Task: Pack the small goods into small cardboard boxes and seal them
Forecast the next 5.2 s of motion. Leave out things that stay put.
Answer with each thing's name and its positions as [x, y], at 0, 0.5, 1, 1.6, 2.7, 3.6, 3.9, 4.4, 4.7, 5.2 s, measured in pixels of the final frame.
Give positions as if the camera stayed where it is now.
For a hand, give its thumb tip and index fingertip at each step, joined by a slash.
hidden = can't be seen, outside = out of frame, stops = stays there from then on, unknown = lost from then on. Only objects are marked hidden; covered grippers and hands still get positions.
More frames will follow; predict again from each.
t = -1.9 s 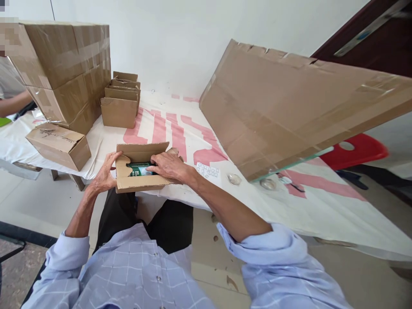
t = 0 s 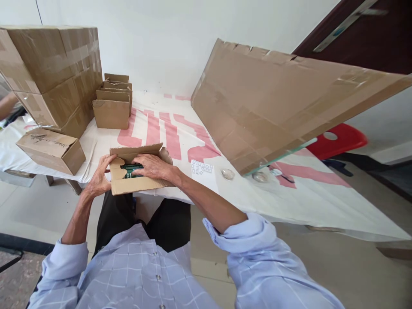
small cardboard box with open flaps: [136, 169] [137, 170] [137, 173] [137, 175] [137, 176] [138, 178] stops
green canister: [131, 170] [130, 170] [130, 172] [129, 173] [130, 173] [130, 174] [130, 174] [130, 175] [129, 174] [138, 178]
right hand: [133, 172]/[131, 166] [128, 176]/[124, 169] [127, 179]/[122, 170] [126, 181]/[121, 172] [125, 180]/[122, 175] [126, 179]/[122, 176] [127, 179]/[123, 177] [126, 179]/[122, 177] [126, 177]/[121, 175] [140, 160]/[133, 162]

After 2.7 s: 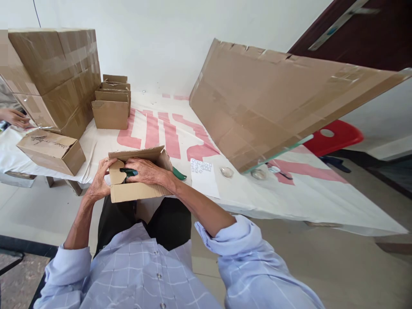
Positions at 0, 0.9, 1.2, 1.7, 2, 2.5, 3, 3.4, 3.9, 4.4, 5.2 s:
small cardboard box with open flaps: [137, 176] [138, 178] [138, 179] [138, 180] [138, 180] [140, 178] [142, 181] [140, 173] [140, 172] [139, 164] [139, 167]
green canister: [130, 173] [130, 173] [130, 174] [130, 175] [129, 173] [138, 177] [141, 179] [138, 175] [135, 176] [137, 165] [151, 150]
left hand: [123, 185]/[119, 161] [124, 187]/[118, 162] [124, 188]/[118, 163] [124, 189]/[119, 163] [124, 188]/[119, 163] [124, 189]/[119, 163] [125, 194]/[118, 164] [124, 188]/[118, 159] [124, 189]/[119, 158] [124, 186]/[118, 156] [126, 177]/[118, 145]
right hand: [125, 180]/[122, 174] [126, 179]/[123, 176] [127, 179]/[124, 177] [127, 179]/[122, 176] [126, 177]/[121, 175] [140, 160]/[133, 162] [151, 182]/[146, 170] [146, 179]/[142, 172] [139, 183]/[128, 172] [143, 171]/[128, 157] [156, 153]/[145, 138]

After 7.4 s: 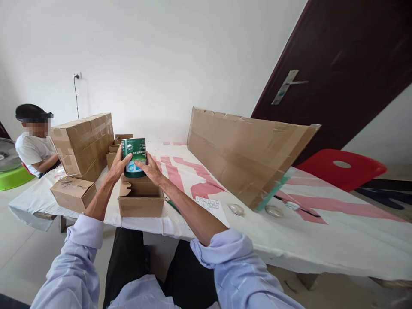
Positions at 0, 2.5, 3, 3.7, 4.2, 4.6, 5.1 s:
small cardboard box with open flaps: [142, 198] [142, 198] [145, 197] [145, 200] [138, 192] [131, 200] [124, 182]
green canister: [135, 157] [131, 140] [115, 161] [123, 171] [124, 171] [124, 171] hidden
left hand: [132, 153]/[125, 139] [137, 160]/[128, 141] [121, 173]/[109, 158] [118, 176]/[119, 168] [114, 201]/[112, 200] [134, 214]/[128, 216] [133, 195]/[129, 202]

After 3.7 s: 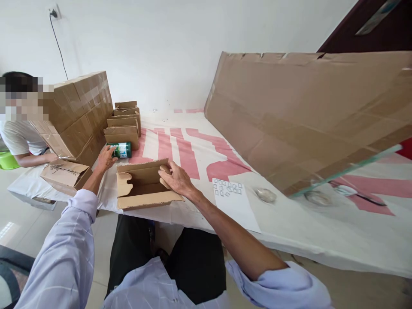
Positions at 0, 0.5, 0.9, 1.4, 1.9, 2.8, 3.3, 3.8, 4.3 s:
small cardboard box with open flaps: [147, 185] [139, 177] [131, 185] [122, 164] [125, 160] [121, 155] [123, 146] [125, 139] [126, 133]
left hand: [115, 157]/[117, 147] [109, 191]/[107, 189] [134, 203]/[128, 204] [133, 179]/[129, 186] [123, 175]/[116, 163] [106, 160]/[105, 156] unknown

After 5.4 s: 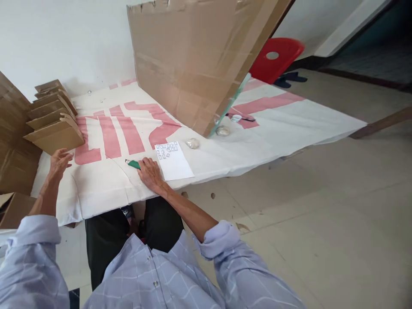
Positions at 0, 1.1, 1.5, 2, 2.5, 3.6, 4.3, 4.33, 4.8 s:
small cardboard box with torn tape seam: [14, 210] [12, 224] [79, 207] [97, 205] [103, 211] [103, 202] [101, 206] [100, 207] [100, 211]
left hand: [75, 153]/[68, 151] outside [50, 217]/[39, 210] [75, 221]/[71, 201] [84, 237]/[78, 205] [85, 224]/[75, 197] [85, 225]/[76, 198] [85, 226]/[76, 199] [87, 235]/[79, 207]
right hand: [139, 169]/[139, 166] [146, 175]/[145, 170] [142, 172]/[140, 167] [117, 190]/[117, 181] [120, 192]/[118, 180] [105, 178]/[104, 173] [82, 180]/[109, 176] [83, 181]/[109, 179] [112, 202]/[104, 196]

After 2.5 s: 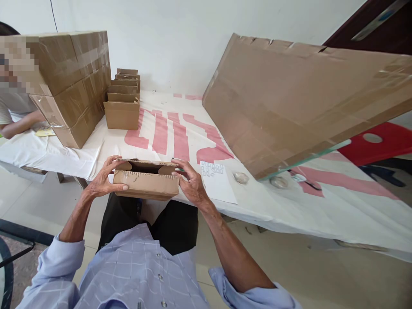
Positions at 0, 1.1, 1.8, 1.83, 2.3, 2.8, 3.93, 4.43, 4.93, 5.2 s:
small cardboard box with torn tape seam: [145, 179] [147, 173] [149, 174] [149, 174] [146, 178] [147, 178] [150, 172] [156, 175] stops
left hand: [128, 188]/[128, 164] [132, 180]/[128, 157] [132, 181]/[128, 158] [132, 181]/[128, 159] [132, 188]/[129, 165] [131, 187]/[128, 167] [128, 176]/[125, 155] [135, 188]/[132, 161] [136, 192]/[134, 160] [138, 190]/[136, 161]
right hand: [171, 171]/[169, 163] [159, 155]/[159, 151] [154, 144]/[170, 153] [154, 145]/[169, 155] [159, 176]/[155, 167] [155, 168]/[150, 167] [161, 141]/[162, 148] [163, 149]/[167, 150] stops

